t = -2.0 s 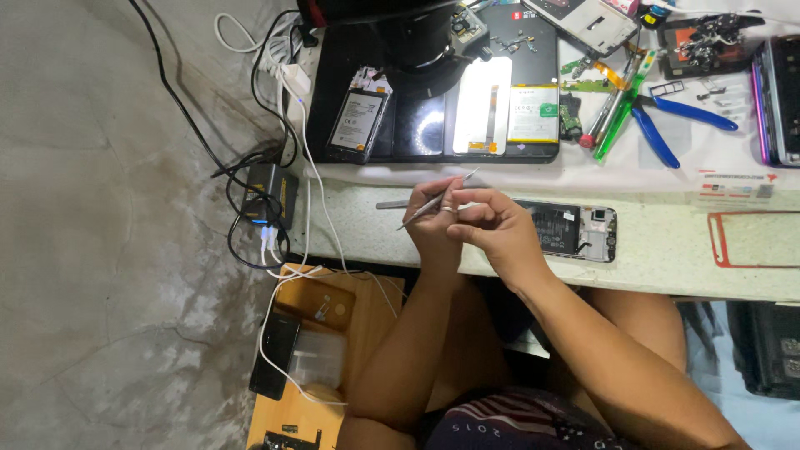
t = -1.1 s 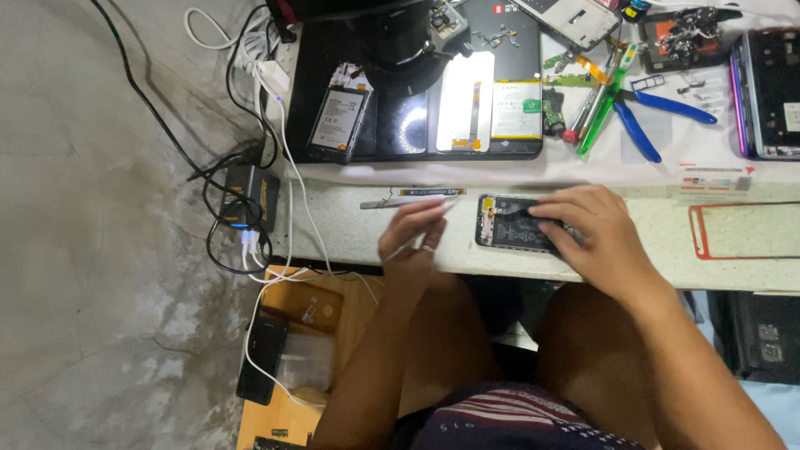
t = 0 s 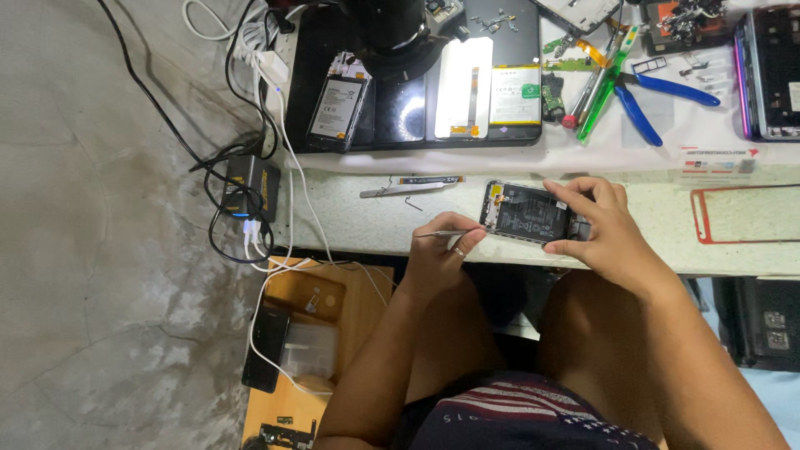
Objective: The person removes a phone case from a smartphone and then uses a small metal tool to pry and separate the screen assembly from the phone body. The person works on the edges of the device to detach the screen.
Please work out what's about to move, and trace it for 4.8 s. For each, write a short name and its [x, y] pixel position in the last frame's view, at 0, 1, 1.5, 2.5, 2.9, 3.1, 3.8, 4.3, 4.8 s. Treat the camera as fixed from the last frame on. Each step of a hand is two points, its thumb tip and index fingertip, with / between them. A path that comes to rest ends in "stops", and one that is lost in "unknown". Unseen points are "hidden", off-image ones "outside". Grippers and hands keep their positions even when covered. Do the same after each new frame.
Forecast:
thin metal pry tool: [449, 233] [452, 234] [452, 235] [461, 217] [465, 219] [470, 215] [520, 220] [517, 260] [503, 283]
left hand: [480, 234]/[478, 232] [486, 236]/[482, 229] [487, 238]/[483, 231] [492, 231]/[486, 225] [493, 233]/[486, 225] [497, 230]/[490, 222] [518, 234]/[521, 225] [508, 252]/[514, 248] [508, 257]/[509, 250]
right hand: [547, 256]/[545, 186] [554, 184]/[554, 177] [552, 181]/[557, 171] [542, 246]/[544, 218] stops

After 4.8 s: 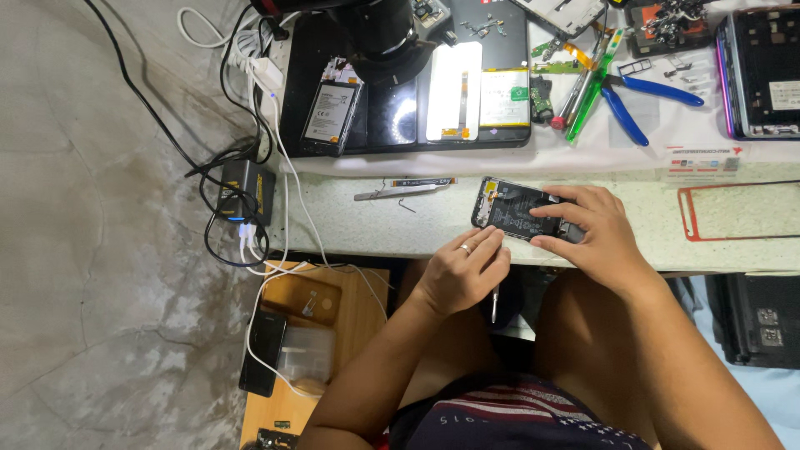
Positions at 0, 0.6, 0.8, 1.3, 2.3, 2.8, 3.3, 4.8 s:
thin metal pry tool: [496, 283] [507, 215] [510, 217] [497, 275] [493, 261] [488, 243] [498, 215] [520, 209]
left hand: [501, 257]/[502, 250] [511, 230]/[506, 223] [509, 232]/[506, 226] [503, 255]/[504, 246] [499, 248]/[506, 242] [497, 242]/[502, 239] [509, 233]/[505, 225] [519, 230]/[513, 221]

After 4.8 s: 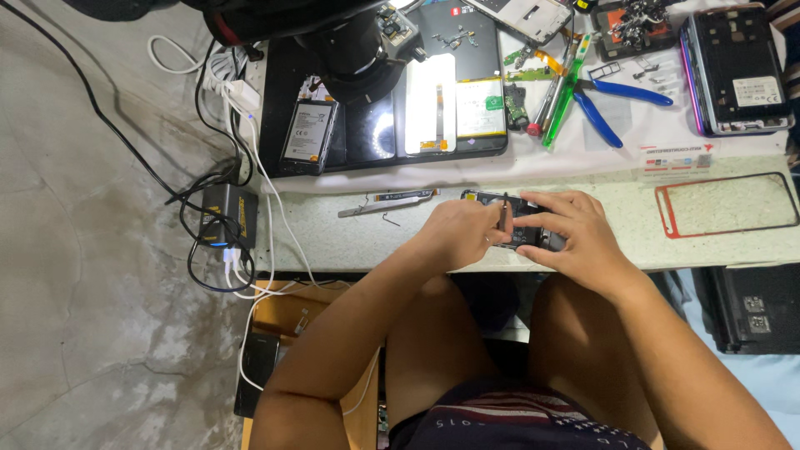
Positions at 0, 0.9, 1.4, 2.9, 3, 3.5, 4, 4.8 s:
thin metal pry tool: [504, 215] [485, 253] [497, 228] [492, 258] [487, 236] [508, 227] [525, 226] [508, 290]
left hand: [504, 236]/[498, 228] [493, 251]/[499, 246] [509, 242]/[508, 235] [500, 250]/[508, 245] [504, 242]/[506, 235] [524, 242]/[519, 235] [529, 244]/[523, 237] [513, 271]/[518, 262]
right hand: [522, 255]/[521, 224] [523, 253]/[516, 223] [530, 258]/[515, 223] [531, 256]/[513, 222] [533, 257]/[514, 221] [540, 259]/[515, 226] [541, 259]/[519, 235] [532, 254]/[513, 221]

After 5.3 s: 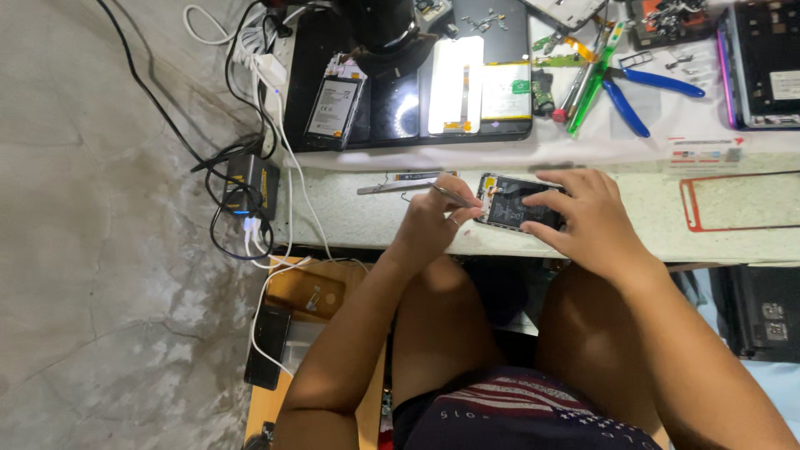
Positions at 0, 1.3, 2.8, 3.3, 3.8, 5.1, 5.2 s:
thin metal pry tool: [454, 196] [500, 232] [467, 217] [487, 212] [491, 277] [461, 225] [464, 226]
left hand: [479, 209]/[468, 197] [487, 237]/[500, 228] [490, 228]/[485, 216] [501, 223]/[494, 215] [498, 249]/[492, 250] [486, 229]/[479, 220] [488, 229]/[480, 220]
right hand: [530, 230]/[529, 205] [509, 232]/[505, 210] [509, 228]/[502, 208] [511, 230]/[506, 210] [512, 234]/[505, 210] [510, 227]/[505, 208] [510, 228]/[504, 208]

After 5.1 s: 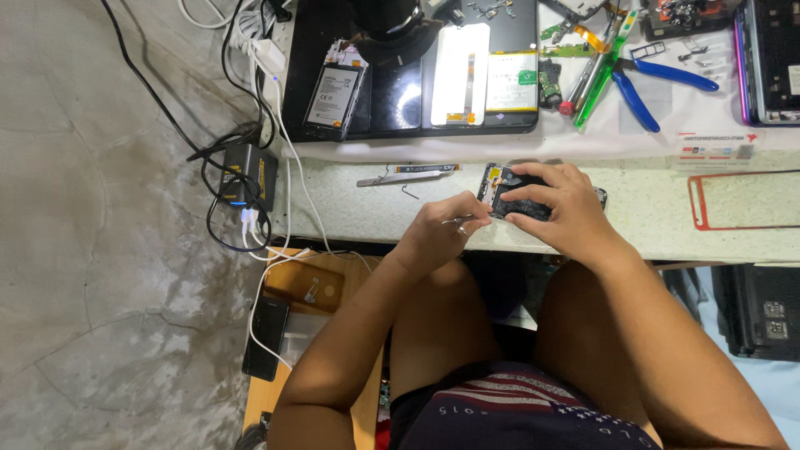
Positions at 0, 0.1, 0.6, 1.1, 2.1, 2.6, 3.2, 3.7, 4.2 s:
thin metal pry tool: [462, 219] [465, 220] [494, 255] [484, 274] [481, 222] [495, 216] [498, 277] [489, 261] [515, 236]
left hand: [488, 223]/[481, 215] [489, 223]/[482, 214] [493, 239]/[489, 238] [499, 241]/[488, 248] [502, 225]/[493, 211] [507, 224]/[507, 218] [508, 255]/[500, 255] [499, 244]/[501, 242] [528, 240]/[528, 228]
right hand: [512, 222]/[507, 202] [512, 222]/[507, 202] [513, 223]/[507, 203] [514, 224]/[513, 203] [544, 235]/[536, 199] [542, 236]/[536, 204] [544, 237]/[536, 207] [548, 237]/[535, 203] [552, 242]/[533, 203]

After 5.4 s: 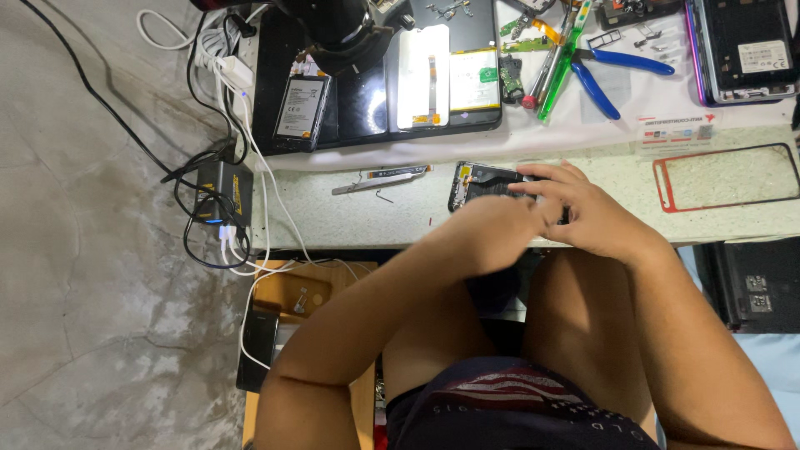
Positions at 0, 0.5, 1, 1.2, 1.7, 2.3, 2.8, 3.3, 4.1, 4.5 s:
thin metal pry tool: hidden [495, 219] [487, 273] [488, 275] [479, 250] [498, 242] [503, 260] [508, 278] [500, 259] [506, 255]
left hand: [523, 233]/[542, 216] [492, 222]/[497, 219] [496, 260]/[490, 261] [499, 257]/[491, 261] [487, 246]/[497, 233] [498, 239]/[505, 232] [520, 226]/[520, 218] [516, 258]/[509, 262] [505, 256]/[511, 245] [507, 254]/[512, 247]

